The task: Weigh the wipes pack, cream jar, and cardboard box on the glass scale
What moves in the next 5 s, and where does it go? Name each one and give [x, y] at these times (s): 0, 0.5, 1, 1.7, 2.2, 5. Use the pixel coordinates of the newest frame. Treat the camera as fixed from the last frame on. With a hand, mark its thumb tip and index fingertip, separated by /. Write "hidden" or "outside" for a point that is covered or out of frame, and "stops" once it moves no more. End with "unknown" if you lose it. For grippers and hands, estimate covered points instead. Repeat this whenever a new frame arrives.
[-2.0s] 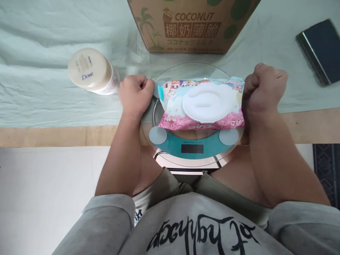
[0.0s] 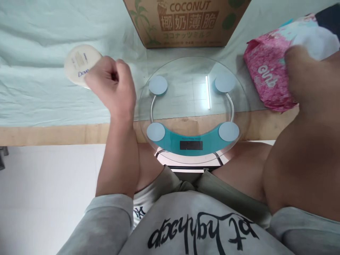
pink wet wipes pack: hidden [290, 57] [290, 57] [290, 57] [290, 57] [189, 102]
Dove cream jar: [85, 67] [89, 69] [147, 60] [89, 67] stops
left hand: [115, 65]/[110, 82] [104, 89]/[71, 60] [166, 111]/[127, 32] [186, 77]/[171, 78] [150, 80]/[140, 88] [125, 70]/[126, 72]

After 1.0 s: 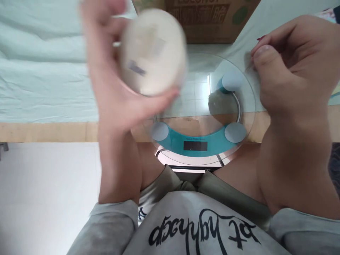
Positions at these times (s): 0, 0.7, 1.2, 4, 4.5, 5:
pink wet wipes pack: [332, 18] [332, 18] [332, 18] [195, 101] [199, 100] [199, 100]
Dove cream jar: [153, 55] [92, 61] stops
left hand: [172, 110]/[134, 22] [193, 75]/[177, 76] [154, 77]/[144, 85] [129, 66]/[130, 68] [153, 75]/[145, 84] [152, 76]/[145, 84]
right hand: [255, 54]/[245, 60] [260, 60]/[271, 85] [241, 80]/[264, 95] [200, 115]/[192, 89] [246, 76]/[262, 86] [258, 56]/[277, 76]

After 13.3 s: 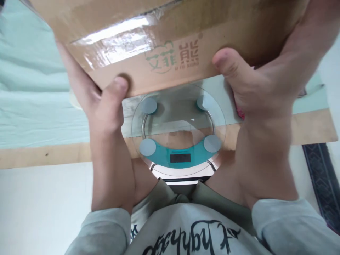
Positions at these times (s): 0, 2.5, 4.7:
brown cardboard box: [170, 39] [176, 49] [176, 49]
pink wet wipes pack: [242, 103] [197, 110] [265, 69]
Dove cream jar: [76, 99] [76, 99] [96, 95]
left hand: [113, 112]/[81, 40] [131, 85]/[125, 99] [114, 110]/[77, 81]
right hand: [225, 125]/[222, 132] [210, 125]/[199, 93] [254, 80]/[284, 52]

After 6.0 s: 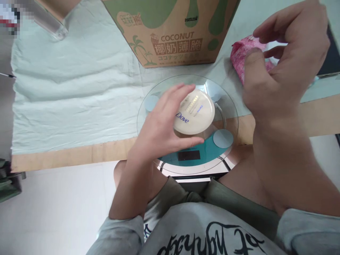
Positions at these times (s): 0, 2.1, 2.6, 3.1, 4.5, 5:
pink wet wipes pack: [258, 55] [258, 55] [258, 55] [258, 55] hidden [271, 51]
Dove cream jar: [193, 113] [96, 101] stops
left hand: [200, 140]/[199, 88] [137, 91]/[127, 107] [142, 91]/[132, 112] [144, 93]/[133, 111] [143, 92]/[134, 112] [141, 93]/[132, 107]
right hand: [251, 60]/[246, 44] [251, 57]/[260, 81] [223, 83]/[241, 93] [197, 88]/[233, 101] unknown

